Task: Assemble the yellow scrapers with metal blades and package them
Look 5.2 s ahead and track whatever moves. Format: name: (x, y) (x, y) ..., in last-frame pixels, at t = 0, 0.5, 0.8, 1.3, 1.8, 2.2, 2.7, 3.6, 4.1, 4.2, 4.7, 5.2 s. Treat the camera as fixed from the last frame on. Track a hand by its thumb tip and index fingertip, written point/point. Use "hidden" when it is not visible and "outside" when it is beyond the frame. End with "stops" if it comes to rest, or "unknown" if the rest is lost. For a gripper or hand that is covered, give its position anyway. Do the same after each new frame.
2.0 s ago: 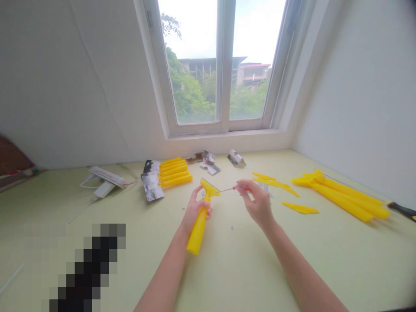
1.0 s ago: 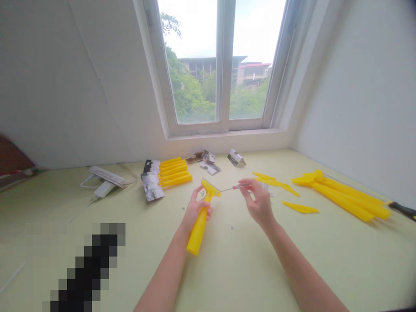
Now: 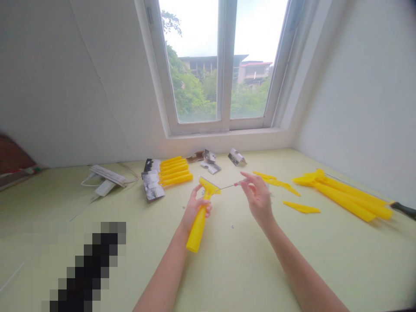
yellow scraper with fitted blade: (200, 218) (199, 218) (200, 218) (200, 218) (201, 219) (202, 219) (200, 218) (200, 225) (196, 230) stops
small screwdriver: (236, 184) (236, 183) (237, 184) (237, 184) (238, 186) (236, 188) (236, 185) (236, 186) (229, 191) stops
left hand: (209, 201)/(203, 184) (209, 200)/(203, 183) (210, 201)/(204, 184) (209, 201)/(203, 183) (210, 203)/(205, 184) (210, 204)/(205, 184) (208, 201)/(200, 181) (210, 199)/(203, 186) (207, 200)/(204, 199) (206, 200)/(203, 198) (206, 199)/(206, 197) (208, 200)/(207, 197)
right hand: (244, 183)/(242, 174) (247, 183)/(245, 175) (246, 184)/(245, 173) (246, 184)/(245, 172) (244, 183)/(243, 184) (241, 185)/(242, 188) (242, 184)/(241, 185) (243, 187)/(242, 186) (236, 192)/(234, 192) (236, 192)/(233, 192) (237, 193)/(234, 192) (236, 191)/(236, 185)

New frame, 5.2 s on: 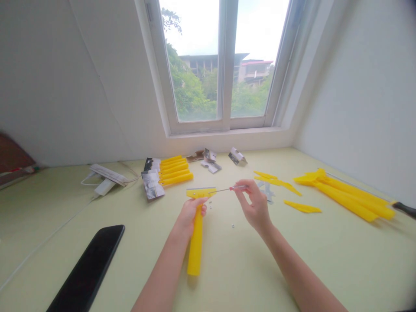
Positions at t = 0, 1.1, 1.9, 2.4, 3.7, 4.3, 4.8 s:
yellow scraper with fitted blade: (197, 231) (191, 232) stops
small screwdriver: (231, 188) (220, 200) (222, 197) (222, 198) stops
left hand: (209, 200)/(207, 197) (206, 204)/(203, 208) (201, 201)/(199, 204) (202, 202)/(199, 206) (204, 204)/(202, 207) (205, 203)/(203, 204) (205, 203)/(204, 203)
right hand: (238, 190)/(237, 185) (233, 206)/(219, 208) (228, 200)/(227, 200) (229, 200)/(229, 203) (232, 200)/(230, 198) (231, 200)/(230, 197) (229, 201)/(226, 198)

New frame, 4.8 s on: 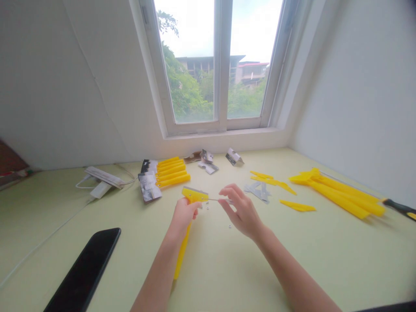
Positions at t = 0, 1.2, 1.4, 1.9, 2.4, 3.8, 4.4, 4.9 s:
yellow scraper with fitted blade: (187, 233) (188, 233) (188, 234) (188, 234) (188, 234) (189, 234) (194, 226) (194, 221)
small screwdriver: (220, 200) (222, 195) (222, 195) (221, 196) (218, 199) (220, 198) (230, 189) (220, 193)
left hand: (201, 203)/(200, 204) (203, 202)/(201, 201) (203, 202)/(201, 201) (203, 202)/(201, 201) (204, 203)/(203, 203) (205, 203)/(203, 202) (195, 195)/(196, 195) (188, 194)/(188, 193)
right hand: (224, 201)/(221, 199) (228, 196)/(226, 197) (228, 196)/(226, 198) (228, 199)/(224, 200) (224, 204)/(219, 200) (223, 199)/(227, 201) (233, 190)/(231, 188) (222, 197)/(221, 191)

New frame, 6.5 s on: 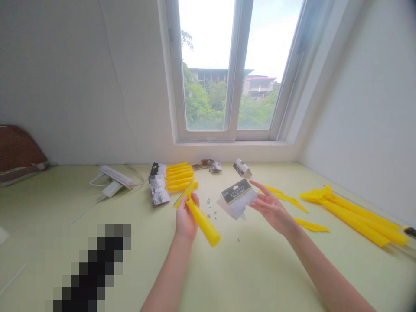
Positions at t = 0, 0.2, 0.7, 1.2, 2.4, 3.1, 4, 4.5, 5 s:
yellow scraper with fitted blade: (199, 216) (196, 210) (209, 208) (239, 216) (260, 240) (252, 222) (251, 222) (223, 191) (180, 194)
folded packaging card: (237, 198) (234, 221) (226, 223) (230, 203) (229, 215) (223, 212) (224, 215) (202, 200) (158, 196)
left hand: (188, 196)/(190, 192) (180, 197)/(183, 193) (194, 193)/(193, 188) (218, 201)/(218, 195) (219, 213)/(226, 203) (213, 209)/(222, 204) (220, 209)/(223, 205) (198, 198)/(199, 192) (154, 199)/(159, 196)
right hand: (255, 199)/(249, 181) (251, 213)/(243, 203) (239, 218)/(234, 213) (243, 206)/(241, 206) (243, 208)/(239, 198) (252, 233)/(244, 231) (258, 230)/(246, 228) (263, 201)/(258, 187) (253, 207)/(246, 204)

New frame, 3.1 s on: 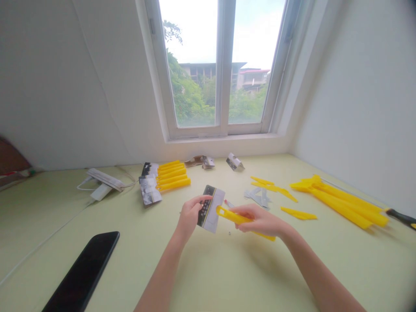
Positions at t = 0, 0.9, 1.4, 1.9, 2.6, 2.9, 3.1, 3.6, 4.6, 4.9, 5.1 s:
yellow scraper with fitted blade: (235, 218) (236, 217) (209, 187) (169, 193) stops
folded packaging card: (211, 208) (211, 211) (190, 198) (148, 196) (149, 189) (148, 189) (147, 191) (149, 202) stops
yellow scraper handle: (337, 206) (337, 206) (337, 206) (337, 206) (337, 206) (337, 206) (342, 208) (295, 185) (187, 231) (190, 233) (190, 233)
left hand: (202, 206)/(212, 200) (210, 205)/(213, 201) (188, 196)/(189, 190) (145, 199)/(149, 196) (156, 199)/(163, 198) (159, 199)/(165, 198) (159, 199)/(166, 197) (180, 198)/(183, 194) (189, 199)/(194, 207) stops
right hand: (241, 227)/(233, 225) (247, 223)/(235, 222) (252, 194)/(247, 180) (243, 200)/(237, 198) (260, 195)/(254, 194) (296, 195)/(298, 188) (319, 198)/(324, 196) (288, 186)/(293, 184) (242, 190)/(238, 188) (265, 194)/(270, 194) (264, 196)/(266, 197)

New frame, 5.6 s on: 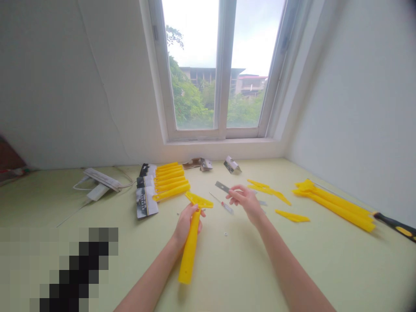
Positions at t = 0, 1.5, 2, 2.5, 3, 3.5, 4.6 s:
yellow scraper handle: (192, 238) (194, 247) (195, 246) (195, 246) (196, 247) (191, 253) (188, 253)
metal blade: (225, 188) (209, 204) (210, 198) (219, 193) (215, 196) (203, 206) (199, 205)
left hand: (198, 205)/(201, 208) (204, 206)/(207, 208) (205, 209)/(207, 206) (205, 209)/(208, 209) (205, 210)/(209, 209) (203, 208)/(207, 210) (197, 204)/(200, 208)
right hand: (230, 191)/(230, 191) (214, 208)/(209, 205) (216, 204)/(209, 194) (226, 194)/(224, 188) (218, 197)/(215, 201) (210, 207)/(208, 212) (211, 213)/(211, 217)

